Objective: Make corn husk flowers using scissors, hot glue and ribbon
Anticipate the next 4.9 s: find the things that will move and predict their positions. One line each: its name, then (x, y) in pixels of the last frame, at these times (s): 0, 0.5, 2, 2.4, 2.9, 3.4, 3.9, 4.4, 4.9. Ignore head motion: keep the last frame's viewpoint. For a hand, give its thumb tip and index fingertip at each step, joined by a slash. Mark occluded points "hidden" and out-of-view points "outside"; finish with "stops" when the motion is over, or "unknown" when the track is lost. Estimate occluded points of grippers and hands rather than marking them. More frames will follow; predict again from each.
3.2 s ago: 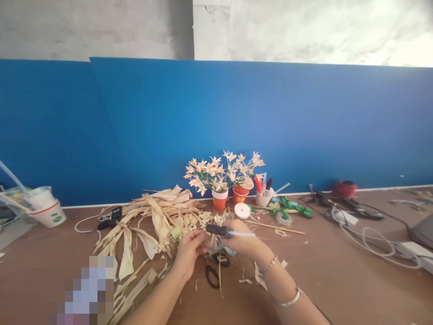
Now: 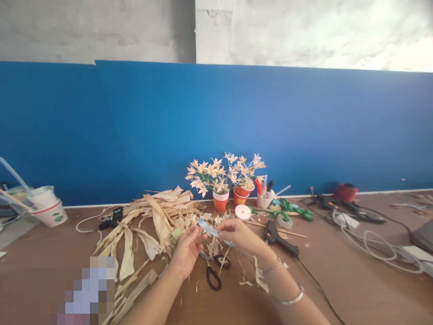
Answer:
left hand: (200, 230)/(197, 228) (200, 230)/(197, 229) (210, 237)/(208, 239) (211, 237)/(208, 240) (211, 237)/(208, 240) (207, 234)/(206, 235) (210, 235)/(209, 238) (207, 235)/(207, 235) (205, 234)/(207, 236)
right hand: (220, 235)/(215, 234) (222, 238)/(215, 231) (210, 232)/(212, 236) (210, 232)/(213, 235) (210, 231)/(212, 233) (211, 229)/(209, 231) (210, 230)/(210, 234) (212, 232)/(213, 237) (209, 235)/(210, 240)

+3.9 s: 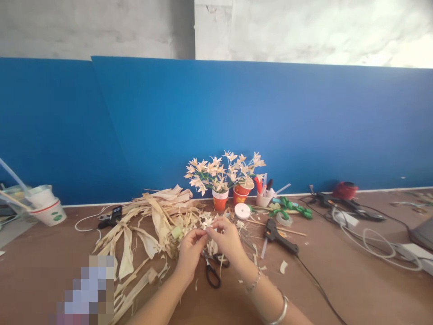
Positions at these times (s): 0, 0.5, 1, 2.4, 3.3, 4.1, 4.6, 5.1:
left hand: (209, 234)/(208, 236) (206, 234)/(206, 233) (205, 233)/(206, 234) (201, 227)/(201, 231) (210, 236)/(209, 236) (209, 234)/(209, 238) (210, 239)/(214, 237) (210, 238)/(212, 241)
right hand: (209, 229)/(210, 233) (211, 230)/(212, 236) (209, 234)/(210, 238) (210, 230)/(209, 225) (215, 240)/(213, 241) (214, 240)/(211, 237) (218, 242)/(215, 246) (218, 239)/(214, 240)

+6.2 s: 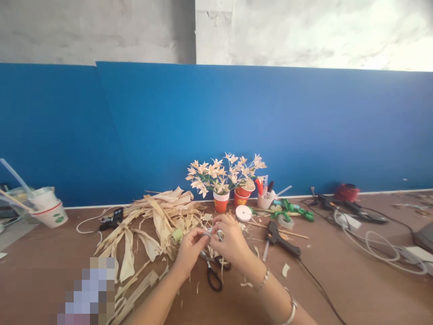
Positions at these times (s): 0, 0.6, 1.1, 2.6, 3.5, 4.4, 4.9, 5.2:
left hand: (210, 236)/(209, 236) (214, 242)/(213, 245) (210, 234)/(208, 240) (209, 233)/(209, 238) (207, 234)/(207, 237) (208, 235)/(207, 237) (212, 241)/(209, 245) (210, 238)/(208, 241)
right hand: (215, 236)/(212, 237) (218, 244)/(215, 244) (213, 238)/(211, 235) (213, 235)/(212, 235) (212, 237)/(211, 237) (213, 236)/(213, 237) (219, 246)/(215, 250) (213, 240)/(212, 240)

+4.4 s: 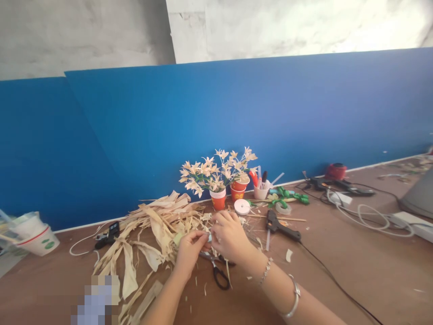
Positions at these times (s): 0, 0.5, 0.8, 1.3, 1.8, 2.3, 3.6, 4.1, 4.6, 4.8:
right hand: (214, 235)/(214, 236) (222, 243)/(218, 249) (215, 239)/(214, 239) (213, 233)/(214, 236) (211, 234)/(211, 240) (214, 240)/(212, 241) (215, 237)/(215, 245) (213, 233)/(215, 238) (214, 236)/(214, 242) (213, 237)/(214, 242)

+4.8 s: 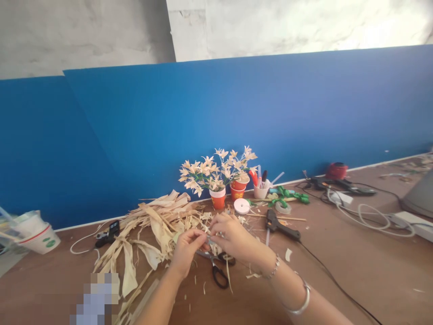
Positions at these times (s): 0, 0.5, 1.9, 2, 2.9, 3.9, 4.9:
light blue ribbon: (210, 240) (210, 239) (210, 238) (209, 246) (213, 235) (212, 241) (220, 231)
right hand: (212, 236)/(213, 242) (211, 235)/(212, 239) (208, 230)/(203, 227) (205, 237)/(200, 236) (210, 227)/(211, 230) (214, 233)/(211, 237) (280, 228)/(277, 217)

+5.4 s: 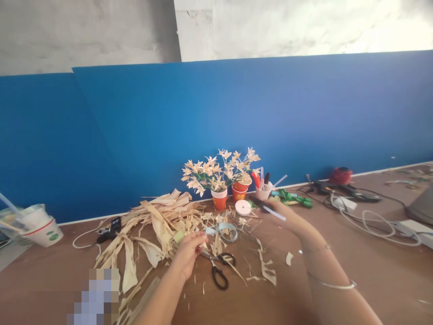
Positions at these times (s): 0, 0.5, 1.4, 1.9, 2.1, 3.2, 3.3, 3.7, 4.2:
black hot glue gun: (258, 202) (224, 226) (222, 229) stops
light blue ribbon: (222, 232) (208, 231) (208, 234) (208, 234) (208, 234) (208, 234) (208, 234) (208, 234) (210, 240)
right hand: (259, 213)/(256, 211) (223, 236)/(219, 234) (224, 237)/(223, 237) (225, 237)/(223, 236) (225, 236)/(223, 235) (226, 237)/(225, 234) (226, 237)/(225, 235) (227, 237)/(225, 236) (224, 237)/(221, 236)

